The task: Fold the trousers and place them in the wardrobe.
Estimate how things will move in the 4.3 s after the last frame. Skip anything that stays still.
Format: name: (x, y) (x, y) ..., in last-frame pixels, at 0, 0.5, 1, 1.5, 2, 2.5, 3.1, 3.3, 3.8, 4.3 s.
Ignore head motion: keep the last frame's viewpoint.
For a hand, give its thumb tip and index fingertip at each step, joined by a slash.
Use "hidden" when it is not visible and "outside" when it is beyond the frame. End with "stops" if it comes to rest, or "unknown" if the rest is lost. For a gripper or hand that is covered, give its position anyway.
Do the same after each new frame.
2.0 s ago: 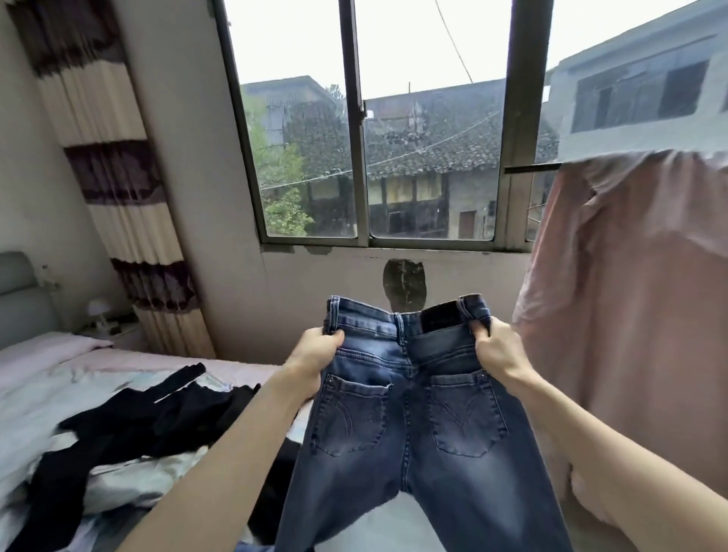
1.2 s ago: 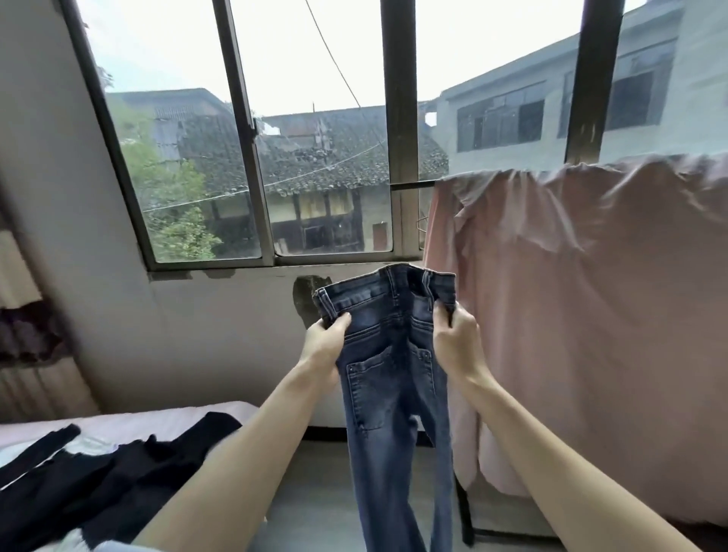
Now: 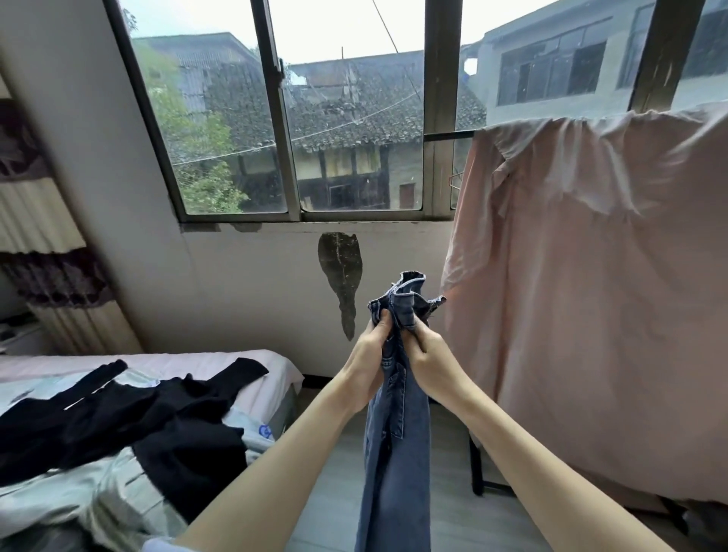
blue denim jeans: (400, 438) (357, 439) (351, 434) (335, 431) (316, 418) (292, 451) (169, 504) outside outside outside
left hand: (389, 311)/(409, 308) (341, 306)/(351, 311) (303, 315)/(313, 308) (286, 317)/(282, 277) (260, 316)/(255, 264) (235, 329)/(230, 301) (21, 392)/(15, 360) outside outside outside
right hand: (402, 331)/(386, 307) (365, 365)/(334, 329) (395, 308)/(391, 304) (380, 280)/(368, 282) (358, 274)/(348, 273) (314, 322)/(317, 305) (172, 334)/(174, 310) (5, 352)/(3, 313) outside outside

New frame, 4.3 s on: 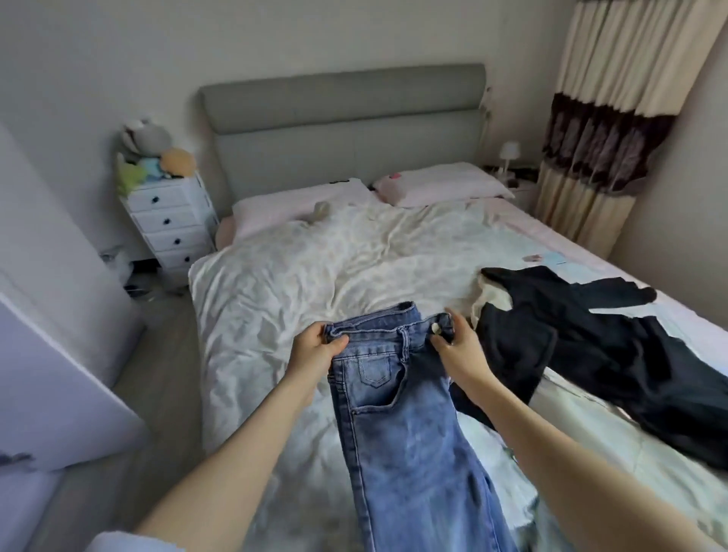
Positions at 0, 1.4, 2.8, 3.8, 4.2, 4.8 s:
blue denim jeans: (419, 450) (414, 546) outside outside outside outside
left hand: (346, 338)/(344, 331) outside outside outside outside outside
right hand: (432, 334)/(441, 308) outside outside outside outside outside

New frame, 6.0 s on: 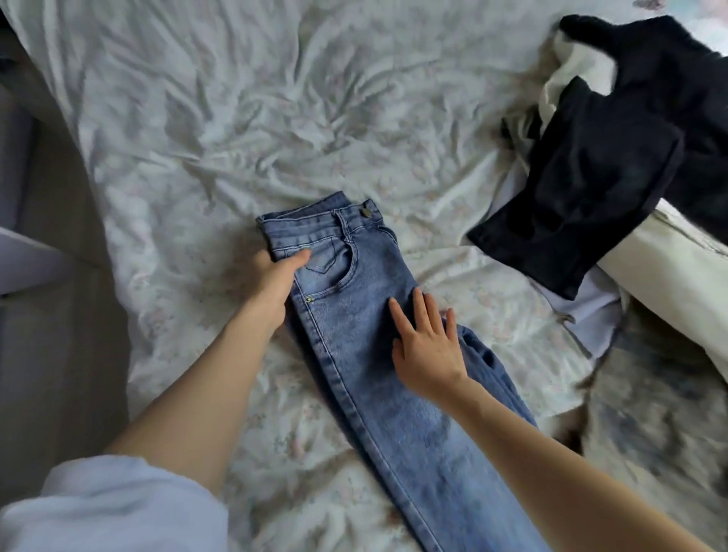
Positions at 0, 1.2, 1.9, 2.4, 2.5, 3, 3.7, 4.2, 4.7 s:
blue denim jeans: (398, 393) outside (471, 508) (483, 507) (490, 515) (537, 523) (434, 342) (467, 426) (502, 483)
left hand: (309, 248)/(293, 244) (380, 471)/(389, 454) (381, 406)/(356, 370) (392, 414)/(365, 357) (394, 420)/(369, 370) (423, 415)/(405, 371) (285, 131)/(258, 83) (324, 313)/(333, 280) (441, 515)/(448, 472)
right hand: (397, 332)/(394, 292) (549, 486)/(544, 466) (430, 384)/(434, 357) (440, 387)/(397, 316) (447, 393)/(406, 325) (496, 344)/(482, 301) (425, 77)/(417, 30) (468, 252)/(461, 220) (553, 430)/(522, 387)

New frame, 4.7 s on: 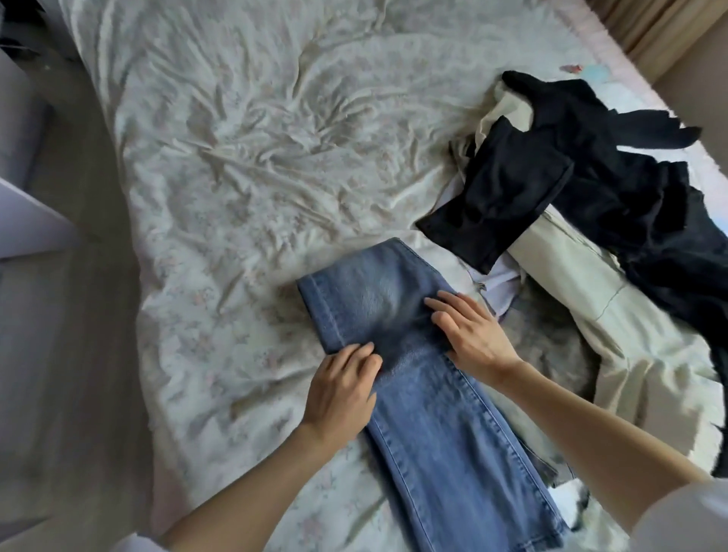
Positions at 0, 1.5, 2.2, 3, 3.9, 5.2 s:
blue denim jeans: (415, 381) (407, 383) (382, 298) (388, 338) (385, 353) (395, 354)
left hand: (372, 404)/(376, 365) (349, 306)/(337, 287) (328, 215)/(312, 195) (402, 425)/(398, 417) (316, 301)/(308, 310) (385, 324)/(389, 267)
right hand: (457, 354)/(434, 319) (388, 325)/(378, 306) (386, 187)/(380, 176) (477, 415)/(464, 383) (405, 263)/(412, 271) (403, 378)/(454, 372)

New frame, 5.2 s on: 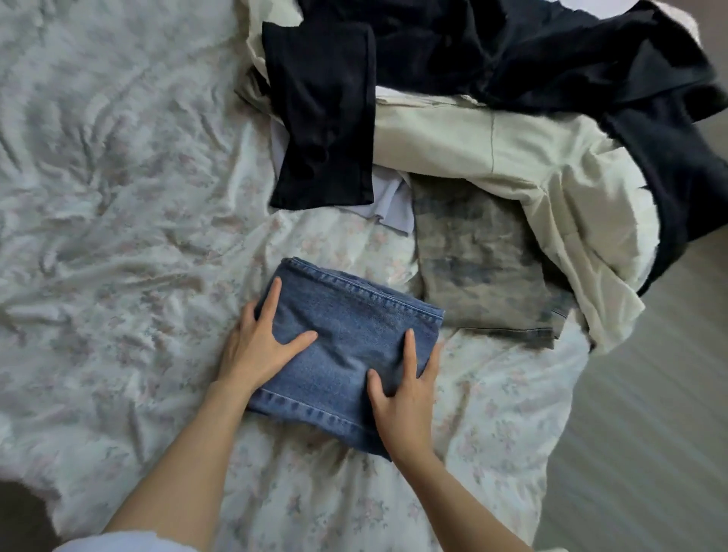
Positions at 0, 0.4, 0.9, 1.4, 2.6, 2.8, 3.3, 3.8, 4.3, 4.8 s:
blue denim jeans: (345, 353) (335, 348) (318, 358) (308, 359) (251, 366) (184, 379) hidden hidden hidden hidden
left hand: (315, 331)/(274, 274) (281, 322)/(231, 292) (229, 342)/(234, 361) (213, 344)/(219, 361) (214, 364)/(177, 372) (128, 377)/(62, 380) unknown
right hand: (369, 367)/(408, 324) (383, 344)/(402, 308) (388, 316)/(404, 312) (390, 306)/(394, 285) (288, 354)/(289, 328) (254, 347)/(254, 315) unknown

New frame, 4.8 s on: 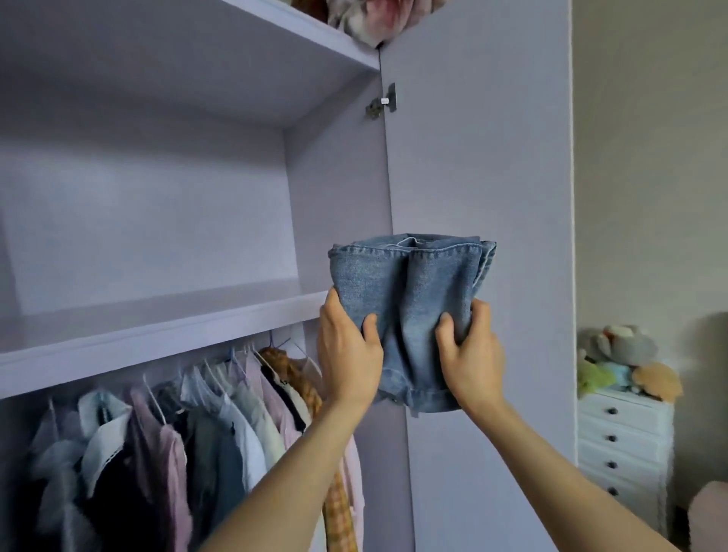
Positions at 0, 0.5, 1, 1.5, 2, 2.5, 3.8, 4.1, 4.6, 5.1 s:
blue denim jeans: (409, 319) (287, 226) (267, 253) (265, 269) (276, 263) (289, 267) hidden hidden hidden hidden
left hand: (369, 312)/(335, 283) (258, 223)/(233, 203) (236, 247)/(218, 244) (261, 273)/(250, 268) (276, 264)/(269, 257) (399, 303)/(401, 295) unknown
right hand: (446, 313)/(459, 304) (312, 218)/(320, 212) (289, 234)/(292, 231) (271, 273)/(265, 267) (304, 248)/(302, 246) (430, 304)/(419, 298) unknown

